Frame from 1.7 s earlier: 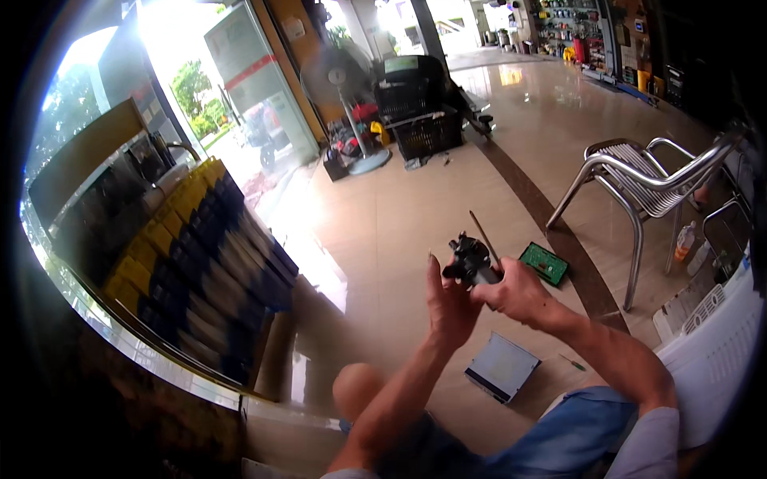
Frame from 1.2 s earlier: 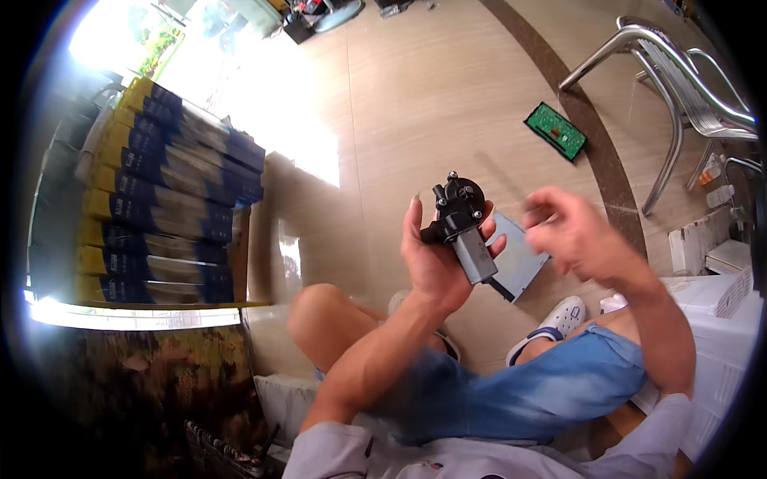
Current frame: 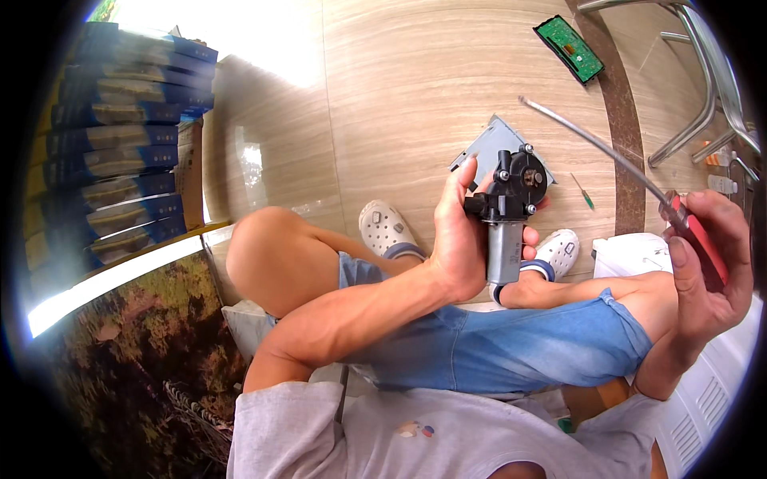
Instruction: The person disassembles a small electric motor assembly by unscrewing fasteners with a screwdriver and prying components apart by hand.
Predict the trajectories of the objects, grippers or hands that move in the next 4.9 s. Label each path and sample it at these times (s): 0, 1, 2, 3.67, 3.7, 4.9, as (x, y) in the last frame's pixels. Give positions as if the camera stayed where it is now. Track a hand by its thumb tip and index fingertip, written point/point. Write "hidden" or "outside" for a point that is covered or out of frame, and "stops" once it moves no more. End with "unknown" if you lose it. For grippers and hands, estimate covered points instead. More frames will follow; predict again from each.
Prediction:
black and silver electric gear motor: (509, 210) (509, 215) (506, 215) (506, 222) (505, 222) (512, 228)
red-handled screwdriver: (657, 194) (629, 207) (630, 211) (630, 229) (627, 230) (637, 217)
small silver screw: (503, 175) (508, 182) (509, 181) (518, 189) (518, 189) (526, 196)
small silver screw: (531, 208) (531, 215) (529, 213) (528, 222) (528, 222) (533, 230)
left hand: (465, 156)/(530, 168) (469, 163)/(529, 170) (473, 163)/(530, 180) (489, 169)/(528, 185) (490, 169)/(528, 187) (501, 173)/(534, 197)
right hand: (678, 243)/(707, 205) (664, 212)/(690, 188) (662, 219)/(687, 196) (679, 258)/(679, 215) (676, 255)/(679, 212) (685, 234)/(684, 193)

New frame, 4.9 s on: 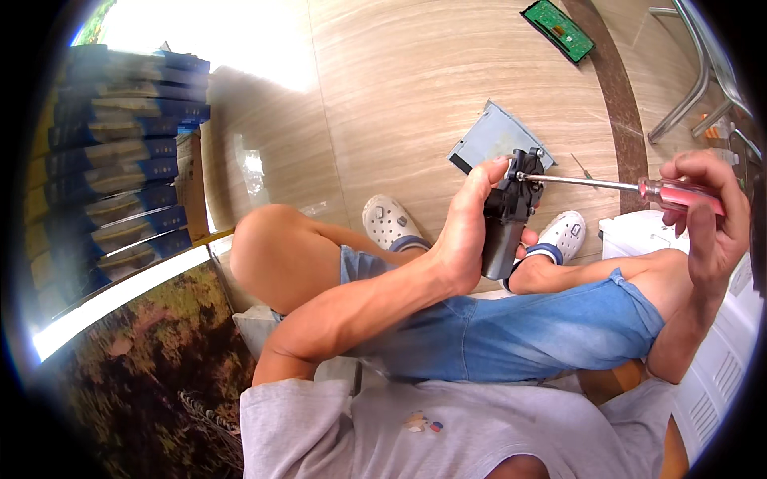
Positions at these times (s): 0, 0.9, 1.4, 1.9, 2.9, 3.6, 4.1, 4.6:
black and silver electric gear motor: (511, 211) (513, 212) (514, 212) (516, 208) (526, 215) (526, 219) (524, 214) (525, 208)
red-handled screwdriver: (636, 187) (640, 188) (640, 197) (678, 189) hidden hidden hidden hidden
small silver screw: (520, 176) (526, 174) (529, 176) (524, 172) (546, 181) (542, 192) (544, 185) (545, 181)
left hand: (494, 156)/(531, 178) (490, 148)/(541, 176) (496, 152)/(541, 177) (490, 146)/(541, 171) (511, 152)/(556, 179) (515, 163)/(556, 193) (510, 158)/(555, 177) (511, 151)/(553, 170)
right hand: (686, 200)/(682, 159) (687, 202)/(696, 152) (688, 208)/(710, 144) unknown

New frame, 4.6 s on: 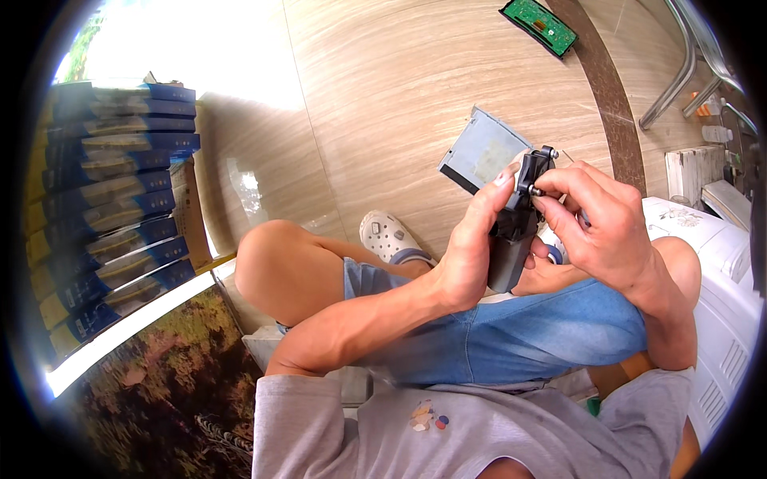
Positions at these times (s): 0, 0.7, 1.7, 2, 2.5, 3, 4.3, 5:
right hand: (552, 220)/(546, 193) (542, 216)/(540, 194) (539, 199)/(542, 190) stops

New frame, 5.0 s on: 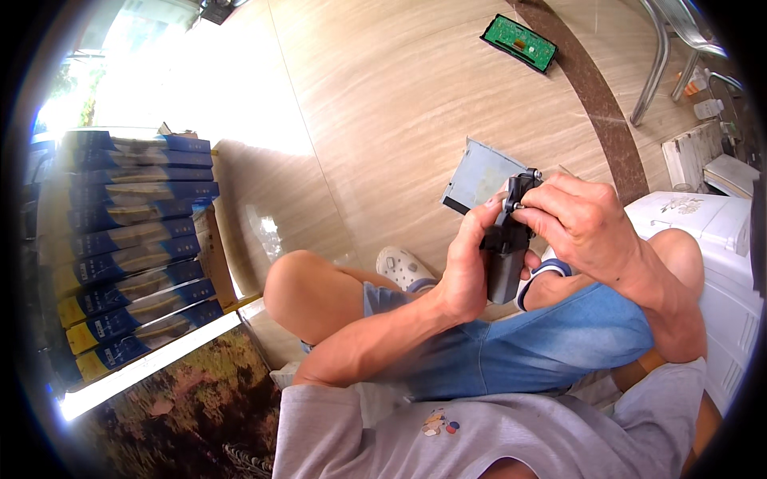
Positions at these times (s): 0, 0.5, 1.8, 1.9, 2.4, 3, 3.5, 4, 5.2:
black and silver electric gear motor: (508, 237) (508, 246) (494, 276) (504, 275) (443, 228) (312, 225) (374, 204) (412, 176) (442, 207)
red-handled screwdriver: hidden hidden hidden hidden (568, 209) (565, 204) (569, 198) (591, 108) (600, 210)
small silver screw: hidden hidden hidden hidden hidden (322, 199) (390, 181) (430, 155) (453, 207)
left hand: (487, 197)/(529, 204) (494, 203)/(523, 197) (470, 235)/(497, 212) (485, 232)/(527, 232) (389, 202)/(445, 184) (235, 215)/(308, 162) (290, 173)/(382, 147) (334, 152)/(428, 126) (367, 180)/(468, 160)
right hand: (527, 213)/(534, 210) (521, 213)/(530, 218) (499, 247)/(498, 244) (516, 239)/(516, 232) (514, 161)/(512, 156) (508, 177)/(504, 175) (512, 170)/(506, 161) (613, 8)/(584, 9) unknown

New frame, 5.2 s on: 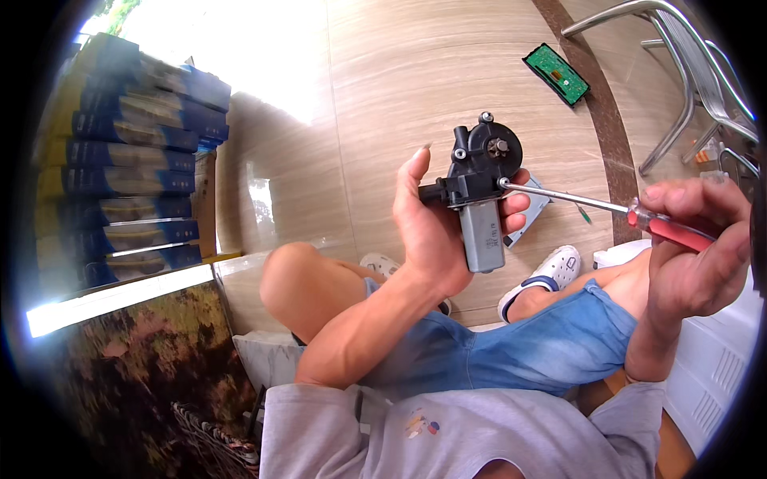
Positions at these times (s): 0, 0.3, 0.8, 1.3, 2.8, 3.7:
red-handled screwdriver: (627, 211) (626, 209) (627, 205) (630, 206) (616, 196) (621, 200)
left hand: (416, 145)/(510, 154) (415, 146)/(506, 153) (423, 145)/(512, 159) (427, 143)/(515, 156) (423, 144)/(501, 154) (432, 142)/(506, 165)
right hand: (751, 248)/(700, 169) (752, 259)/(704, 171) (754, 238)/(695, 162) (754, 243)/(702, 168) (667, 197)/(674, 140) (683, 206)/(682, 143)

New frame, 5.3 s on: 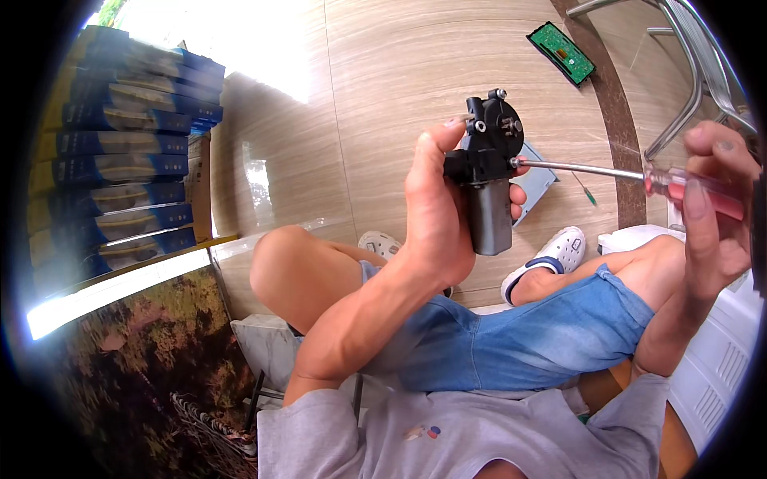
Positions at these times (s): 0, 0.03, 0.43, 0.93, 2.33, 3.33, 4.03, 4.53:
black and silver electric gear motor: (489, 170) (485, 171) (485, 170) (485, 167) (501, 179) (505, 186) (548, 172) (520, 169)
red-handled screwdriver: (642, 176) (638, 173) (635, 172) (647, 193) hidden (579, 203) (584, 210) hidden
small silver screw: (515, 163) (511, 163) (509, 163) (515, 157) (529, 173) (534, 187) hidden hidden
left hand: (441, 118)/(512, 141) (440, 118)/(511, 141) (440, 119)/(510, 141) (431, 117)/(513, 130) (457, 131)/(526, 151) (463, 136)/(535, 166) (506, 122)/(555, 155) (487, 111)/(528, 137)
right hand: (684, 172)/(708, 121) (683, 167)/(708, 115) (690, 158)/(711, 101) (696, 138)/(688, 106) (541, 178)/(537, 164) (548, 188)/(546, 179) (583, 151)/(590, 167) (574, 157)/(573, 154)

